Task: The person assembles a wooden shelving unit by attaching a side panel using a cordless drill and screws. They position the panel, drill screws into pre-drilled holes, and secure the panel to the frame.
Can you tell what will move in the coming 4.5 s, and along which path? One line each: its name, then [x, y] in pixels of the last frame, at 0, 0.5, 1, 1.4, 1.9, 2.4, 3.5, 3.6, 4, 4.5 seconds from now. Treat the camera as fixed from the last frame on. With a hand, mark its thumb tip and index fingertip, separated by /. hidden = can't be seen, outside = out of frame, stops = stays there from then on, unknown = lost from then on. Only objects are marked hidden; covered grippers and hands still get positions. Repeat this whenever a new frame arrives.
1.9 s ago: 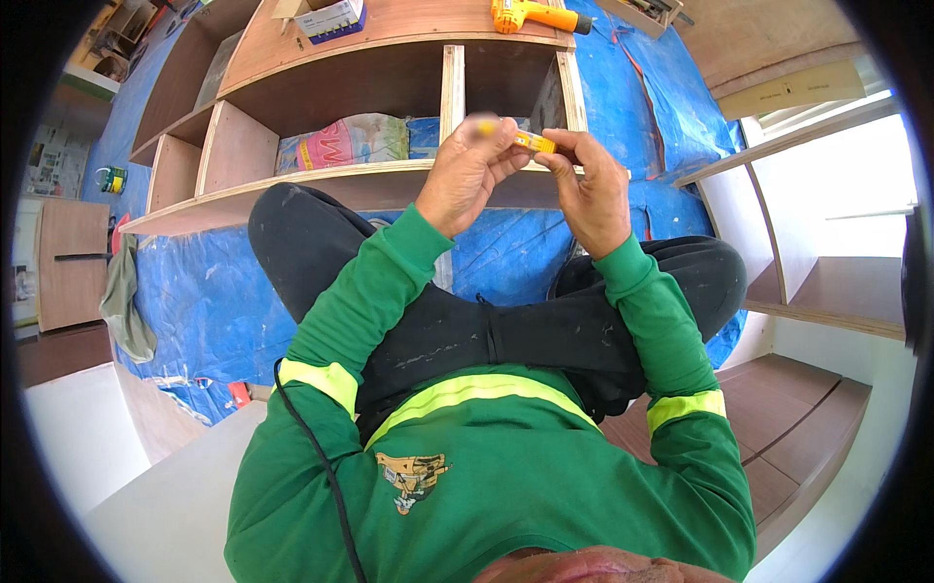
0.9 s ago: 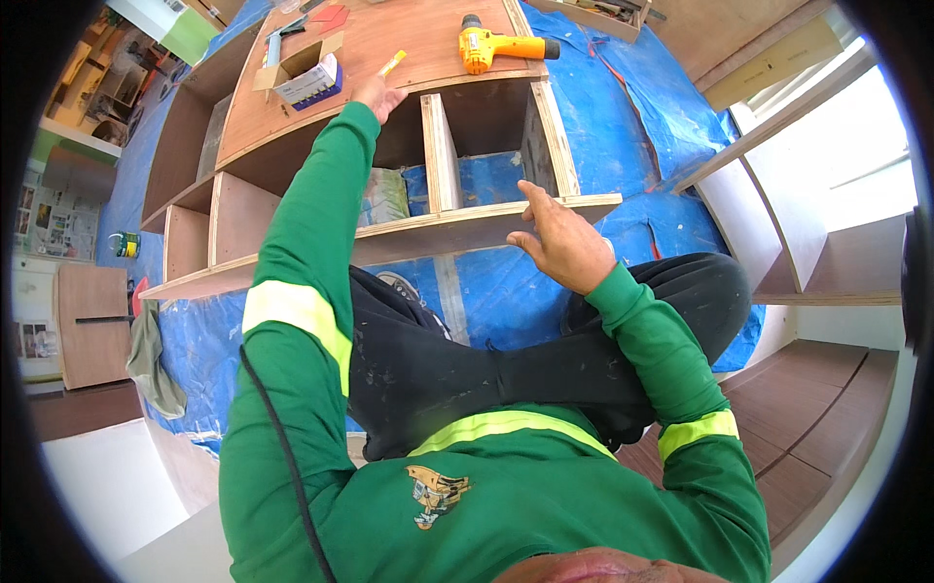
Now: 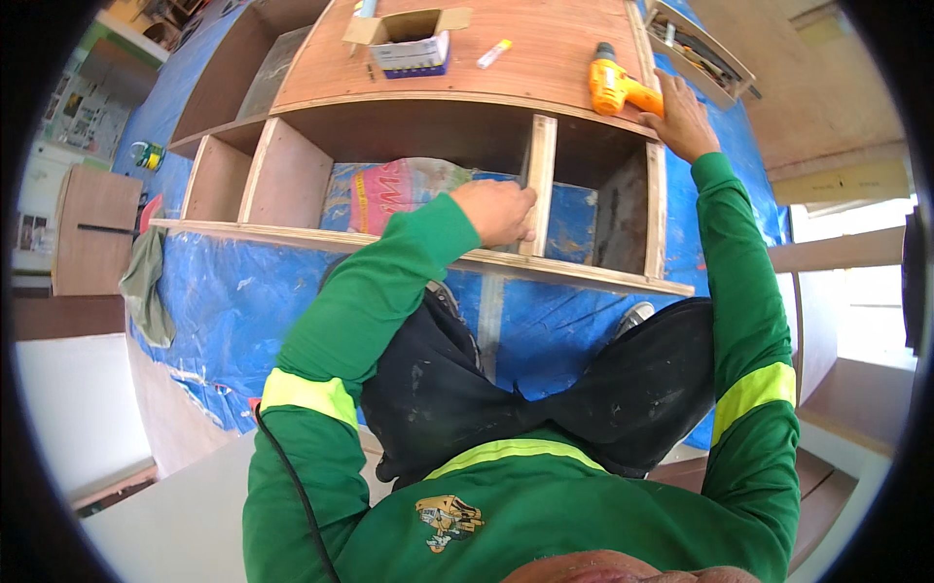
yellow cordless drill: [616, 87] [613, 89] [624, 102] [702, 236] [655, 319] [690, 343] [642, 322] [638, 326] [614, 364] [601, 388]
screwdriver bit: [369, 70] [369, 70] [369, 70] [369, 70] [441, 113] [598, 237] [574, 230] [571, 229] [605, 264] [612, 303]
left hand: [528, 236]/[521, 205] [489, 160]/[475, 142] [491, 149]/[478, 135] [358, 67]/[341, 71] [367, 86]/[364, 82] [565, 200]/[578, 195] [562, 195]/[587, 211] [560, 194]/[584, 207] [596, 216]/[616, 254] [602, 247]/[616, 288]
right hand: [643, 114]/[657, 71] [624, 119]/[634, 89] [647, 124]/[654, 89] [669, 251]/[720, 203] [622, 342]/[612, 297] [646, 356]/[629, 316] [602, 323]/[608, 305] [594, 322]/[601, 306] [587, 338]/[611, 317] [582, 363]/[602, 353]

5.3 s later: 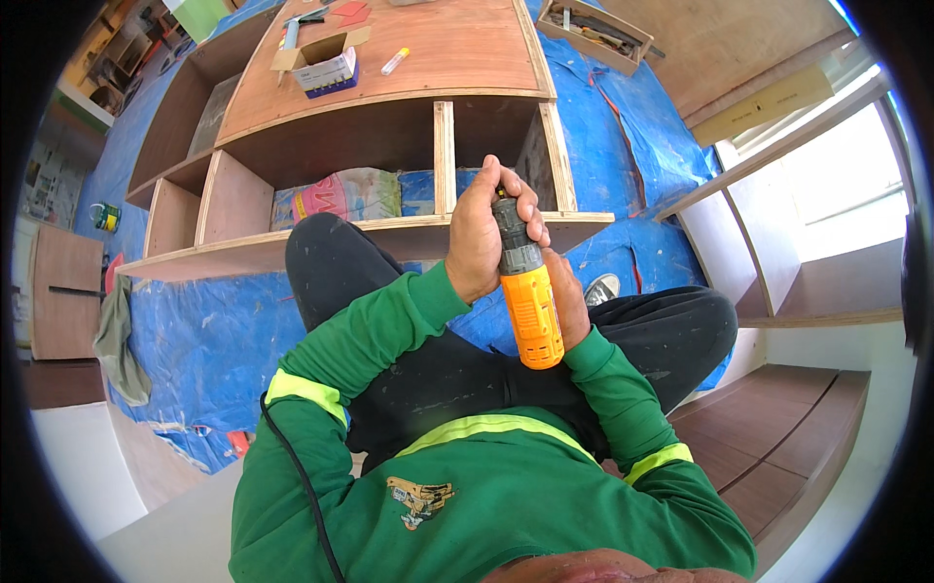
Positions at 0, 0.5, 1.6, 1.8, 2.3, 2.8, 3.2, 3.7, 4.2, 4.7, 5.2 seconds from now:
yellow cordless drill: [528, 294] [529, 296] [531, 296] [531, 297] [534, 297] [524, 296] [523, 297] [521, 296] [571, 261] [566, 263] [537, 297]
screwdriver bit: [500, 192] [504, 191] [508, 191] [510, 189] [509, 178] [495, 186] [497, 185] [486, 185] [563, 144] [553, 146] [508, 166]
right hand: [510, 285]/[526, 270] [509, 287]/[526, 270] [513, 289]/[525, 268] [513, 290]/[525, 270] [518, 280]/[528, 258] [517, 285]/[527, 264] [520, 286]/[533, 267] [532, 281]/[540, 264] [563, 256]/[574, 241] [552, 260]/[564, 246] [531, 278]/[541, 260]

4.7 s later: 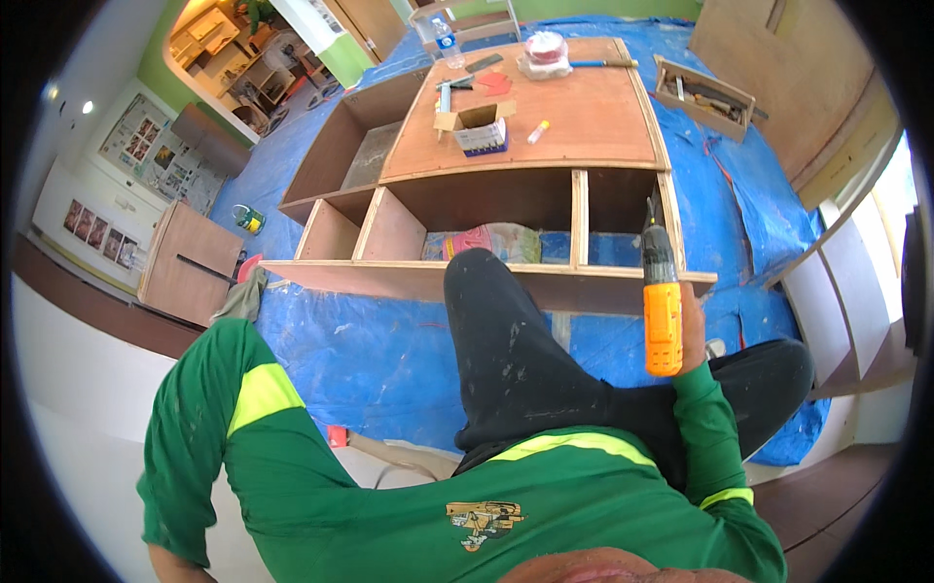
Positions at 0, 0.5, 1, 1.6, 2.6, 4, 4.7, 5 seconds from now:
yellow cordless drill: [663, 310] [634, 333] [613, 336] [611, 337] [713, 314] stops
screwdriver bit: [651, 210] [615, 226] [584, 249] [583, 255] [712, 220] stops
left hand: outside [612, 247]/[624, 223] [611, 260]/[610, 277] [615, 264]/[615, 279] [451, 133]/[452, 137] [445, 139]/[444, 136] stops
right hand: [651, 307]/[661, 296] [631, 317]/[639, 303] [626, 324]/[630, 312] [633, 324]/[637, 318] [708, 305]/[723, 291] stops

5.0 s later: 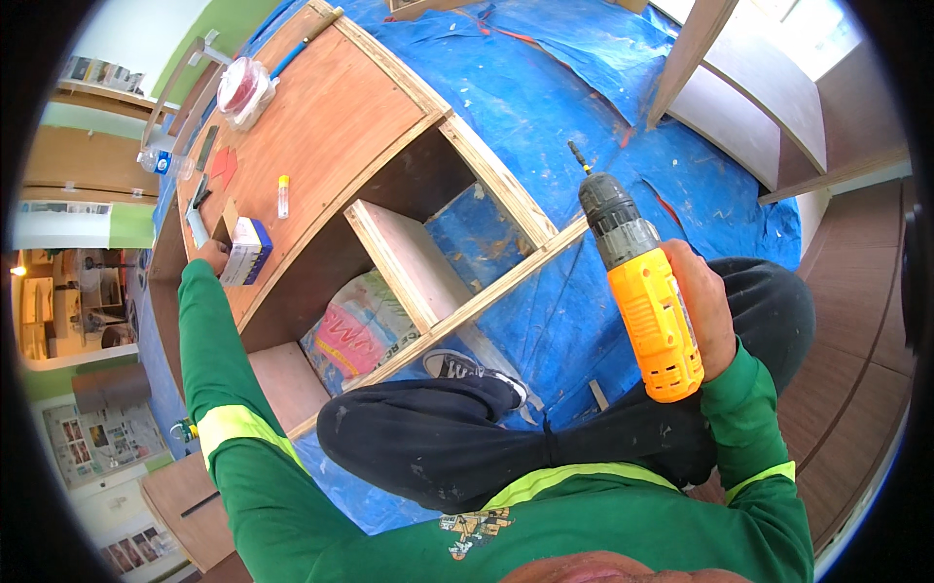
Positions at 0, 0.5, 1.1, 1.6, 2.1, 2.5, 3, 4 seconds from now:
yellow cordless drill: [647, 302] [679, 280] [680, 277] [672, 281] [664, 268] [670, 267] [668, 268] [657, 262]
screwdriver bit: [579, 157] [611, 154] [605, 149] [595, 153] [579, 155] [584, 157] [584, 160] [571, 162]
black screws: hidden hidden hidden [208, 263] [211, 263] [219, 248] stops
left hand: [228, 256]/[226, 255] [237, 254]/[235, 249] [233, 251]/[232, 248] [202, 253]/[205, 244] [202, 254]/[201, 248] [209, 243]/[211, 237] [210, 236]/[212, 233] [207, 235]/[205, 228]
right hand: [635, 291]/[646, 263] [663, 257]/[661, 260] [650, 267]/[661, 253] [640, 275]/[654, 259] [634, 280]/[640, 259] [638, 286]/[643, 269] [635, 288]/[640, 272] [623, 284]/[630, 271]

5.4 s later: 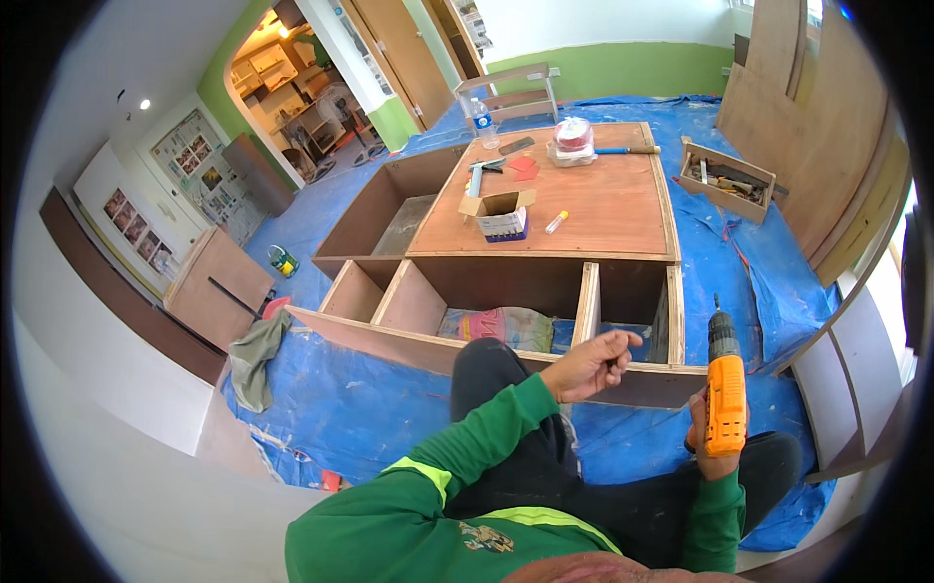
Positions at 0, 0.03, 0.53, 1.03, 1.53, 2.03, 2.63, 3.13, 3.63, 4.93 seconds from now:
yellow cordless drill: [725, 391] [723, 393] [717, 410] [674, 440] [655, 460] [664, 462] [662, 462] [663, 462] [642, 459] [564, 445]
screwdriver bit: [717, 302] [715, 304] [709, 332] [677, 368] [646, 398] [654, 403] [654, 405] [654, 406] [629, 399] [571, 393]
black screws: [614, 364] [612, 370] [645, 395] [646, 395] [646, 395] [651, 396] [650, 398] [650, 399] [624, 393] [566, 382]
left hand: [617, 328]/[631, 337] [618, 338]/[631, 348] [655, 376]/[663, 385] [660, 379]/[667, 384] [645, 391]/[651, 393] [647, 383]/[655, 387] [646, 385]/[653, 389] [647, 384]/[653, 390] [620, 379]/[628, 385] [565, 377]/[574, 384]
right hand: [695, 400]/[701, 393] [693, 403]/[699, 396] [702, 412]/[708, 399] [679, 434]/[688, 421] [674, 460]/[681, 448] [682, 458]/[685, 446] [681, 458]/[684, 447] [682, 457]/[684, 447] [662, 450]/[664, 440] [584, 448]/[587, 440]

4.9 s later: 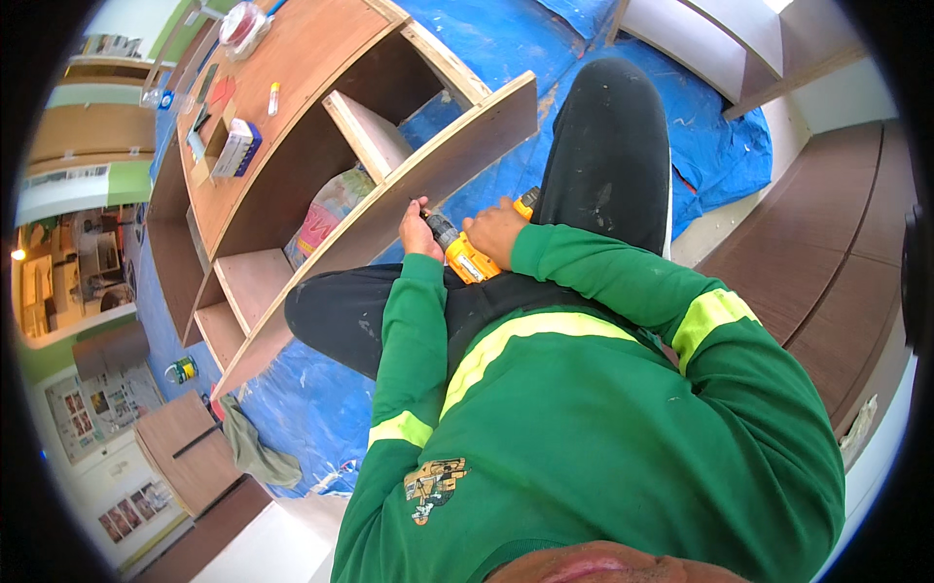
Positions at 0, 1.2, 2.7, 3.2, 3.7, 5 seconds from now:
left hand: [410, 200]/[423, 197] [416, 195]/[430, 190] [412, 188]/[427, 184] [403, 199]/[433, 201] [458, 211]/[468, 225] [458, 211]/[465, 224]

